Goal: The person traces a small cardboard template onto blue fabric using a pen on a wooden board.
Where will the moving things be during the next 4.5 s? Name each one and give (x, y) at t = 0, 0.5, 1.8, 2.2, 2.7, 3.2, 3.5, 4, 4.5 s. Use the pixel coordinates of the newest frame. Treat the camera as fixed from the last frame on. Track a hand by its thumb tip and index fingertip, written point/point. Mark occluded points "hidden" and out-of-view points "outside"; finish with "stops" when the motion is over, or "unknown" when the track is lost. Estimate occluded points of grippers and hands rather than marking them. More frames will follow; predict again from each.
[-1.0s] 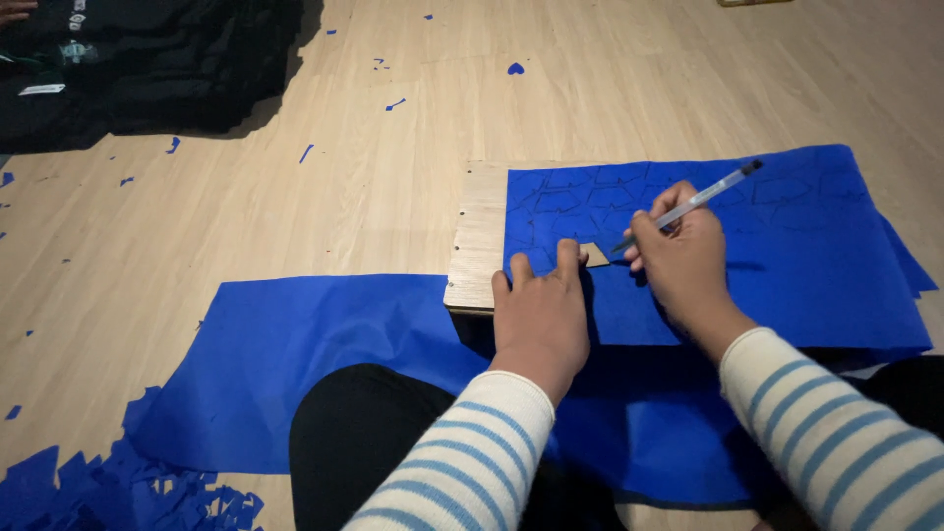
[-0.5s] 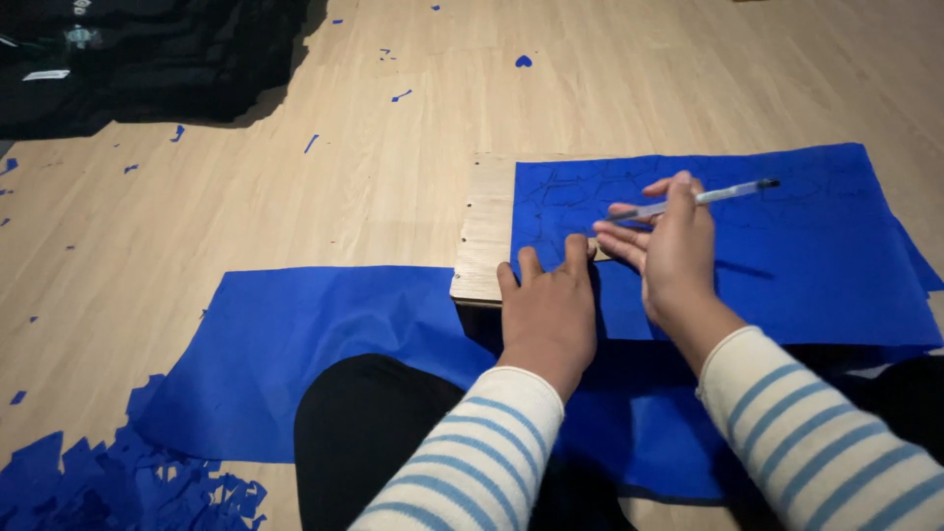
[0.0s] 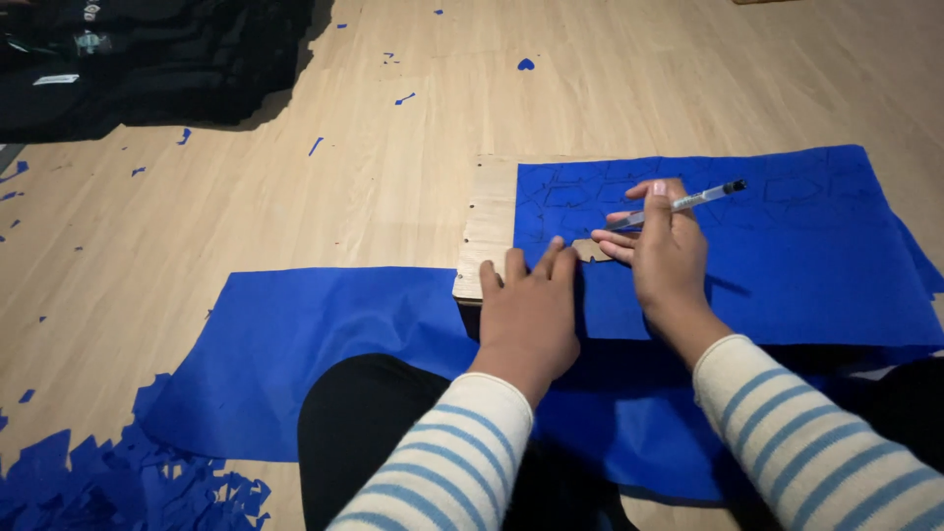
right hand: (664, 183)/(633, 194) (657, 192)/(627, 199) (607, 234)/(614, 229) (606, 235)/(615, 232) (603, 234)/(616, 230) (605, 232)/(616, 228) (607, 235)/(616, 231) (615, 236)/(620, 234) (606, 236)/(615, 233)

